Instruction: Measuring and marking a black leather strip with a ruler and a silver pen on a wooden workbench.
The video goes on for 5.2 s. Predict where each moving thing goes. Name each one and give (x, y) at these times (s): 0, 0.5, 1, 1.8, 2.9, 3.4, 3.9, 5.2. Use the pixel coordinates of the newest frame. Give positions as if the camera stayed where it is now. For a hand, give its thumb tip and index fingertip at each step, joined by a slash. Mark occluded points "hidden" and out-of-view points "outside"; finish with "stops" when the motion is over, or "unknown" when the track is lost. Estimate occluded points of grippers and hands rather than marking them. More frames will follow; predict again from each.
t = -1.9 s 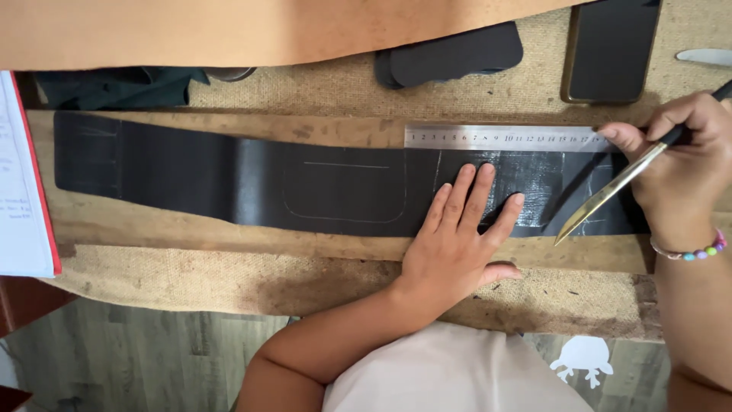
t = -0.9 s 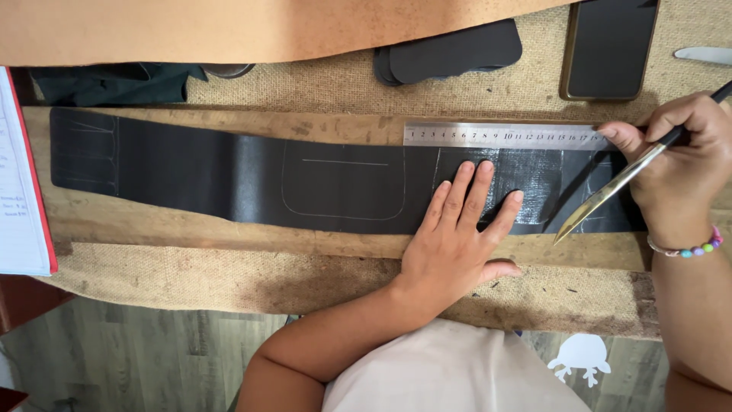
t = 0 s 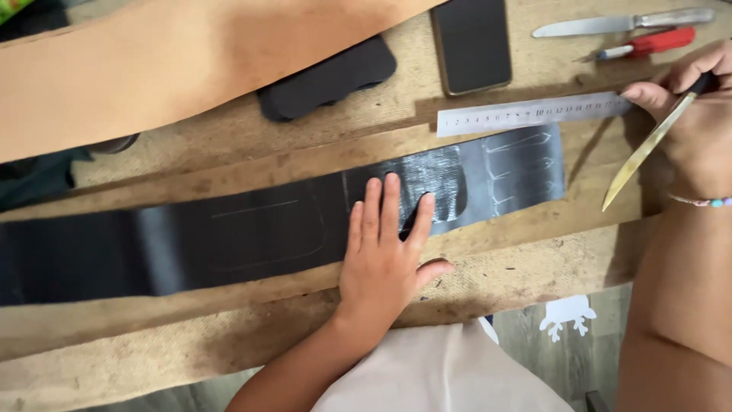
short steel ruler: (544, 112) (550, 115) (549, 115) (548, 112) (611, 69) (636, 105) stops
gold and black marking pen: (668, 122) (680, 110) (679, 106) (677, 104) (704, 145) (587, 235) (457, 265) (564, 234)
glossy black pocket template: (409, 195) (406, 195) (405, 195) (405, 195) (408, 193) (411, 193) (414, 187) (434, 190)
left hand: (453, 268)/(430, 196) (452, 270)/(430, 198) (451, 270)/(430, 196) (451, 270)/(431, 197) (453, 269)/(429, 195) (455, 264)/(432, 194) (425, 251)/(424, 202) (401, 211)/(434, 208)
right hand: (622, 82)/(682, 84) (625, 84)/(688, 86) (625, 82)/(687, 81) (622, 81)/(686, 84) (703, 89)/(704, 90) (571, 187)/(585, 193) (439, 220)/(432, 199) (513, 192)/(528, 194)

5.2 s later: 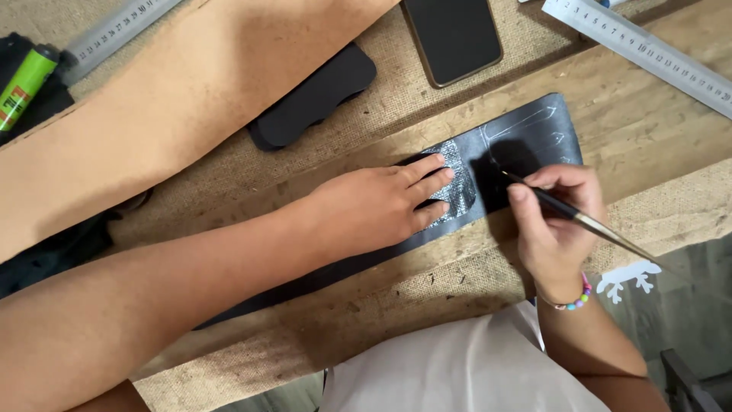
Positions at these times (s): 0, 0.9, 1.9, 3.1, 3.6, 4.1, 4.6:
gold and black marking pen: (583, 220) (605, 196) (558, 197) (551, 200) stops
left hand: (409, 216)/(444, 206) (421, 207)/(445, 203) (425, 208)/(460, 196) (369, 231)/(456, 196) (380, 211)/(454, 196) (393, 205)/(456, 196) (398, 209)/(457, 198)
right hand: (520, 183)/(538, 181) (579, 200)/(553, 170) (511, 181)/(495, 157) (491, 186)/(487, 152) stops

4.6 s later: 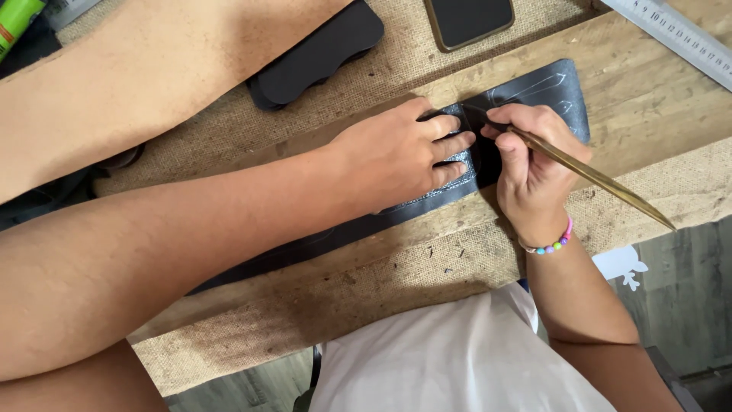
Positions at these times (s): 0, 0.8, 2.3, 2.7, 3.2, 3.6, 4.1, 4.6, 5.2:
gold and black marking pen: (558, 156) (568, 158) (581, 188) (581, 183) (571, 200) (532, 226) (523, 223) (455, 244) (441, 258)
glossy black pocket template: (444, 160) (446, 149) (452, 139) (452, 139) (453, 139) (454, 138) (458, 134) hidden hidden
left hand: (396, 178)/(458, 168) (408, 170)/(456, 170) (416, 202)/(474, 173) (416, 203)/(474, 173) (421, 200)/(473, 173) (420, 199)/(460, 176) (426, 192)/(457, 180) (416, 203)/(452, 178) (378, 224)/(443, 179)
right hand: (494, 140)/(488, 112) (504, 147)/(493, 124) (534, 174)/(511, 166) (536, 166)/(511, 163) (512, 191)/(499, 181) (464, 215)/(459, 199) (455, 215)/(453, 198) (396, 241)/(401, 220) (378, 252)/(384, 229)

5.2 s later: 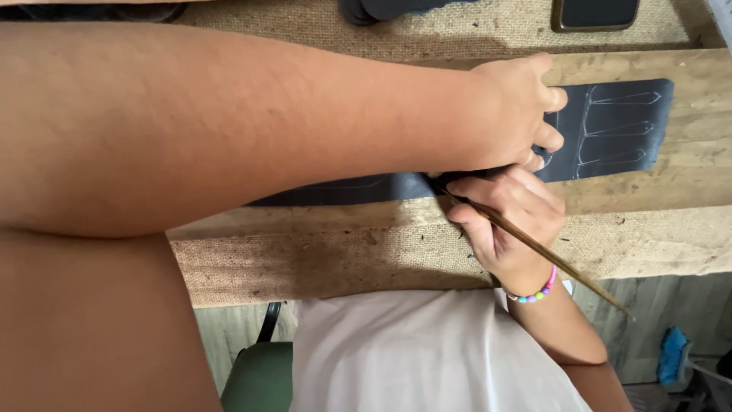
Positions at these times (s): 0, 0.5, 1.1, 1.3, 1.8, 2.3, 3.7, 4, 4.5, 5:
gold and black marking pen: (524, 237) (663, 291) (593, 280) (537, 235) (517, 230) (520, 238) (671, 237) (671, 232) (666, 231) (653, 230)
glossy black pocket template: hidden (483, 170) (483, 161) (482, 156) (488, 150) (490, 151) (483, 163) stops
left hand: (429, 188)/(504, 164) (409, 183)/(527, 166) (415, 172)/(533, 165) (417, 164)/(524, 164) (431, 137)/(505, 157) (425, 156)/(518, 160) (422, 173)/(532, 164) (448, 157)/(528, 168) (463, 152)/(526, 165) (443, 166)/(534, 161)
right hand: (457, 213)/(456, 192) (646, 254)/(630, 246) (532, 219)/(502, 210) (476, 207)/(471, 189) (457, 203)/(456, 187) (459, 204)/(456, 194) (668, 234)/(613, 204) (672, 229)/(617, 205) (627, 209)/(586, 184) (612, 203)/(576, 182)

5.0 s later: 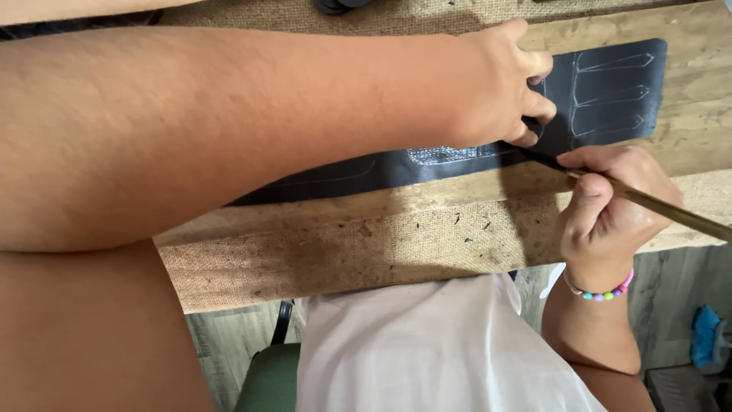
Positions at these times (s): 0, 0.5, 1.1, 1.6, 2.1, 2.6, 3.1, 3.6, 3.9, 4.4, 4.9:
gold and black marking pen: (646, 201) (647, 196) (630, 200) (643, 195) (630, 200) (623, 200) (557, 208) (535, 205) (650, 145) (576, 121) (580, 115)
glossy black pocket template: (469, 151) (467, 152) (466, 152) (466, 152) (465, 153) (464, 153) (459, 154) (456, 155) (461, 156) (498, 72) (475, 104)
left hand: (431, 155)/(526, 143) (429, 158)/(517, 146) (427, 159)/(510, 146) (437, 156)/(514, 145) (427, 158)/(511, 144) (426, 162)/(512, 146) (441, 169)/(508, 152) (433, 162)/(477, 151) (419, 163)/(520, 147) (499, 156)/(502, 132) (534, 207)/(522, 105)
right hand: (600, 176)/(566, 159) (606, 173)/(571, 157) (581, 172)/(549, 161) (597, 170)/(567, 157) (582, 172)/(550, 160) (570, 173)/(541, 161) (495, 185)/(483, 172) (476, 177)/(459, 173) (604, 137)/(571, 133) (571, 135)/(564, 126) (567, 124)/(560, 119)

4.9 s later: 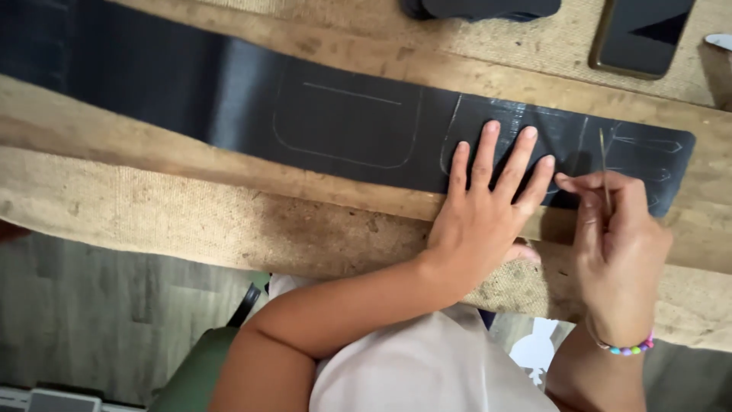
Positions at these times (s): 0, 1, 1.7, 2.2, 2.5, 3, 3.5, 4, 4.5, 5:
gold and black marking pen: (606, 183) (573, 159) (566, 159) (581, 148) (568, 151) (574, 135) (575, 104) (727, 141) (635, 346) (567, 325)
glossy black pocket template: (510, 149) (512, 135) (509, 134) (507, 133) (506, 132) (506, 142) (505, 146) (516, 142) (512, 297) (500, 296)
left hand: (535, 261)/(554, 161) (519, 196)/(534, 145) (518, 196)/(535, 146) (519, 190)/(524, 141) (518, 188)/(523, 140) (527, 194)/(542, 143) (536, 201)/(553, 154) (529, 219)/(559, 183) (517, 355)/(514, 346) (489, 364)/(498, 366)
right hand: (593, 188)/(588, 182) (527, 172)/(520, 154) (507, 159)/(511, 152) (521, 150)/(524, 141) (509, 152)/(513, 146) (526, 123)/(525, 126) (535, 103)/(540, 98) (701, 91)/(687, 124) (626, 320)/(615, 311) (524, 306)/(556, 310)

